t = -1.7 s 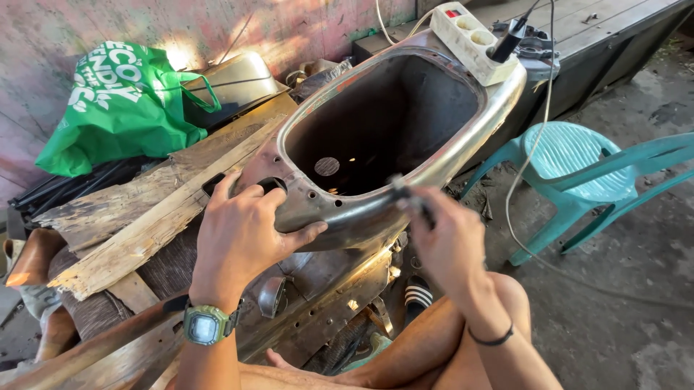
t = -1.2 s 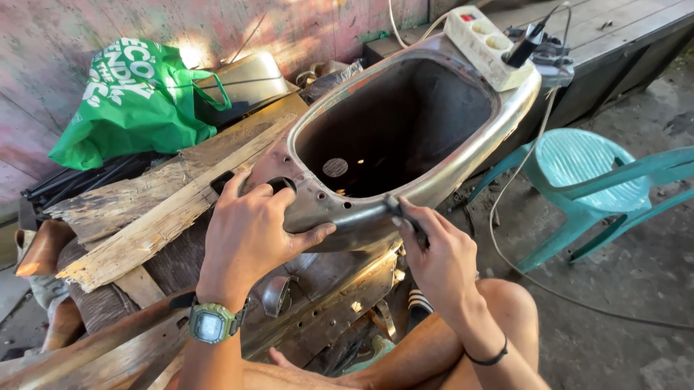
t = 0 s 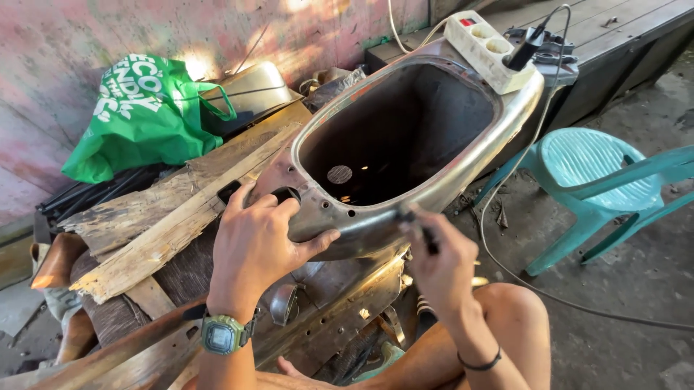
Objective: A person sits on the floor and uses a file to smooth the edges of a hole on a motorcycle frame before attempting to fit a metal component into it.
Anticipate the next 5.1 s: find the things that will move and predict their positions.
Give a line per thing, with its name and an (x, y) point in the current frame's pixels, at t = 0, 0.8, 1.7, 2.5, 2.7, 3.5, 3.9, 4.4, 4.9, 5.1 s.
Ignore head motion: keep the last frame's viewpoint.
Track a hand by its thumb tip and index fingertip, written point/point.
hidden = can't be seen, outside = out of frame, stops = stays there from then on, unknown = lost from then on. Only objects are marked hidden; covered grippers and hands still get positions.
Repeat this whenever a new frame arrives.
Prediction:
small black-handled wire brush: (422, 231) (432, 225) (398, 246) (385, 249) (408, 234) (395, 240) (413, 235) (340, 315) (396, 266) (404, 255)
left hand: (336, 232)/(285, 227) (318, 217)/(284, 227) (315, 214)/(285, 225) (310, 209)/(289, 222) (310, 207)/(289, 222) (304, 209)/(290, 223) (300, 213)/(289, 223) (300, 209)/(291, 223) (305, 205)/(286, 218) (305, 203)/(286, 216)
right hand: (408, 229)/(409, 214) (416, 219)/(425, 203) (383, 246)/(386, 234) (374, 250)/(376, 235) (393, 232)/(395, 217) (385, 238)/(385, 221) (403, 236)/(404, 220) (330, 327)/(329, 314) (392, 266)/(394, 263) (399, 250)/(403, 252)

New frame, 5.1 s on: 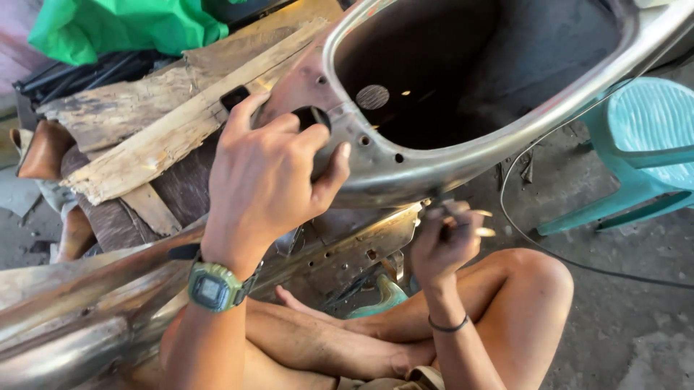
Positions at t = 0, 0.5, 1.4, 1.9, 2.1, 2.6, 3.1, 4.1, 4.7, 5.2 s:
small black-handled wire brush: (445, 217) (452, 234) (461, 336) (517, 306) (544, 264) (475, 146) (429, 98) (423, 85) (411, 128) (410, 115)
rounded silver metal housing: (286, 241) (286, 241) (299, 223) (393, 322) (364, 259) (336, 117) (336, 114) (315, 108) (320, 106) (312, 109)
left hand: (339, 141)/(310, 155) (315, 159)/(307, 132) (310, 218)/(289, 216) (424, 298)/(372, 259) (402, 226)/(331, 186) (369, 134)/(324, 71) (366, 145)/(334, 83) (338, 165)/(327, 85) (336, 185)/(328, 83) (343, 168)/(322, 80)
right hand: (439, 209)/(444, 213) (438, 225)/(447, 219) (440, 340)/(437, 324) (491, 318)/(493, 296) (523, 269)/(516, 242) (468, 143)/(462, 133) (417, 100)/(416, 91) (402, 60)/(425, 83) (375, 109)/(400, 141) (379, 89)/(406, 121)

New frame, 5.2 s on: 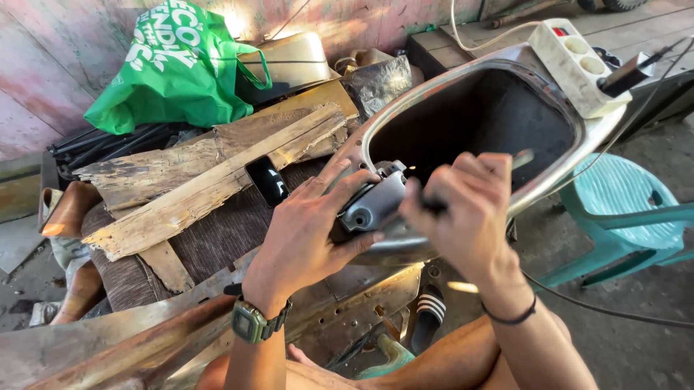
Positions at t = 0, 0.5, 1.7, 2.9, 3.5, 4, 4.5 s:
small black-handled wire brush: (436, 203) (448, 192) (427, 201) (418, 176) (435, 185) (439, 210) (431, 217)
rounded silver metal housing: (375, 203) (378, 204) (376, 219) (361, 209) (371, 199) (372, 217) (367, 216)
left hand: (382, 240)/(369, 174) (381, 243)/(366, 175) (379, 253)/(371, 196) (372, 245)/(357, 181) (379, 229)/(367, 173) (383, 253)/(365, 196) (379, 248)/(359, 194)
right hand: (411, 182)/(434, 207) (425, 179)/(444, 195) (416, 188)/(424, 208) (400, 155)/(421, 174) (412, 162)/(434, 192) (401, 230)/(418, 206) (419, 225)/(426, 208)

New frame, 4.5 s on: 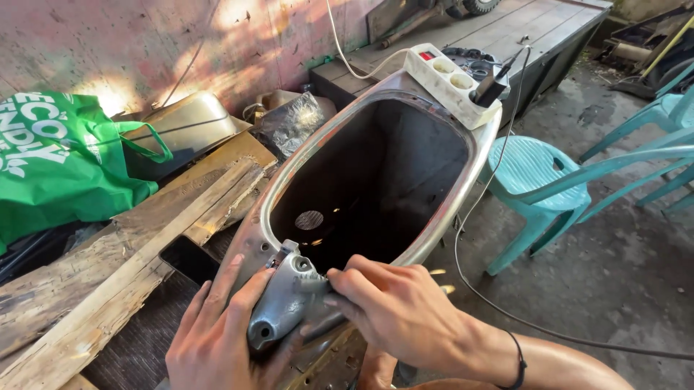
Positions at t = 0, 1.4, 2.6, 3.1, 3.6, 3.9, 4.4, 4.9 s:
small black-handled wire brush: (345, 288) (321, 309) (349, 286) (343, 295) (347, 289) (356, 264) (350, 271) (351, 279)
left hand: (307, 329)/(267, 280) (302, 339)/(261, 281) (315, 338)/(265, 278) (312, 340)/(262, 283) (314, 337)/(262, 277) (323, 336)/(262, 278) (320, 333)/(264, 274) (324, 338)/(266, 280)
right hand: (335, 301)/(336, 281) (324, 316)/(317, 311) (335, 312)/(335, 286) (331, 316)/(330, 297) (330, 314)/(332, 290) (344, 280)/(343, 263) (340, 283)/(345, 267) (335, 291)/(342, 272)

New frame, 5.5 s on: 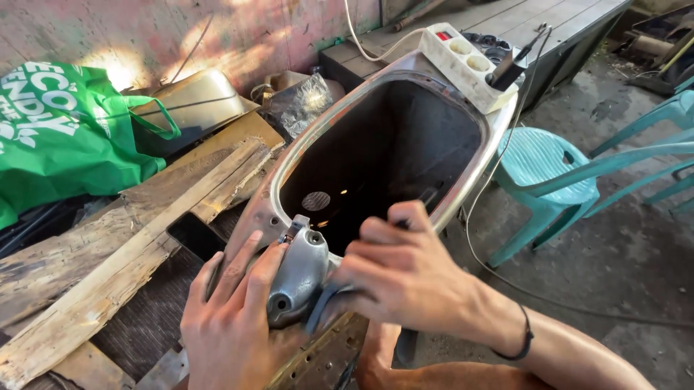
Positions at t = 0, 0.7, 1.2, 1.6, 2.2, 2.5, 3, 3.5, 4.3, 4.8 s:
small black-handled wire brush: (352, 283) (363, 261) (356, 274) (366, 245) (354, 252) (369, 221) (375, 215) (372, 233) (363, 254) (360, 268)
rounded silver metal housing: (298, 275) (297, 273) (295, 274) (298, 271) (296, 269) (301, 263) stops
left hand: (309, 313)/(279, 254) (326, 311)/(279, 253) (325, 310)/(277, 255) (328, 312)/(278, 253) (330, 314)/(278, 250) (331, 301)/(283, 245) (330, 300)/(281, 239) (328, 304)/(279, 242) (328, 307)/(279, 242) (323, 310)/(283, 246)
right hand: (322, 303)/(346, 281) (342, 286)/(347, 262) (337, 290)/(349, 273) (347, 263)/(355, 247) (336, 275)/(343, 254) (352, 241)/(357, 226) (350, 237)/(359, 221) (361, 248)/(359, 235) (340, 270)/(354, 250) (336, 279)/(348, 264)

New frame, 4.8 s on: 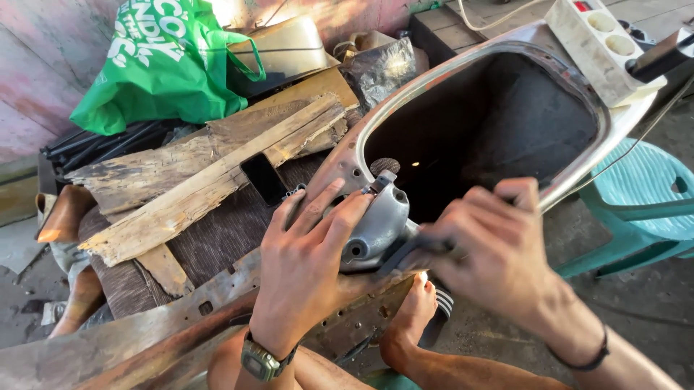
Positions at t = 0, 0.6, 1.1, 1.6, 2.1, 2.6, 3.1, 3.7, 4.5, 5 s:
small black-handled wire brush: (436, 244) (431, 248) (441, 231) (436, 228) (440, 214) (435, 256) (414, 249) (421, 223) (431, 224) (448, 212)
left hand: (383, 275)/(365, 202) (391, 270)/(364, 199) (378, 272)/(358, 200) (386, 276)/(358, 197) (396, 265)/(359, 198) (390, 260)/(361, 204) (380, 260)/(351, 181) (389, 253)/(352, 181) (390, 253)/(358, 184) (390, 262)/(368, 192)
right hand: (406, 248)/(426, 236) (395, 249)/(410, 242) (393, 240)/(414, 230) (399, 229)/(422, 231) (430, 220)/(439, 209) (415, 253)/(430, 247) (401, 267)/(413, 249) (413, 219)/(425, 217) (414, 227)/(421, 229) (435, 220)/(440, 216)

